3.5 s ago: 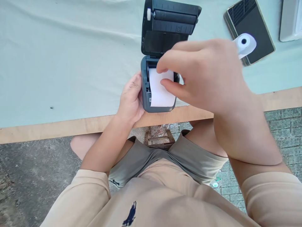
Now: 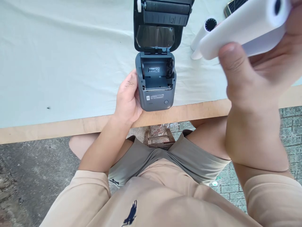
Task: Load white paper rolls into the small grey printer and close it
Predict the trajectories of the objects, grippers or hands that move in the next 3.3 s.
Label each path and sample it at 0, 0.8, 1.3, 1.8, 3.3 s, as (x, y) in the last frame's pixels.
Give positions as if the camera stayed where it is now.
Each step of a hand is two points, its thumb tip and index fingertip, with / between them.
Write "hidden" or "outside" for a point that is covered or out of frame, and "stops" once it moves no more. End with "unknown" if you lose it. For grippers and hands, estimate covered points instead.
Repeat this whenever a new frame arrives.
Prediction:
white paper roll with narrow black core: (244, 27) (163, 74) (160, 76) (158, 83) (162, 86)
left hand: (135, 70)/(151, 65) (135, 69)/(148, 72) (135, 69)/(148, 73) (134, 71)/(146, 72) (157, 100)/(151, 73)
right hand: (218, 50)/outside (165, 65)/(160, 68) (165, 71)/(163, 78) (153, 101)/(159, 105) (200, 36)/(172, 30)

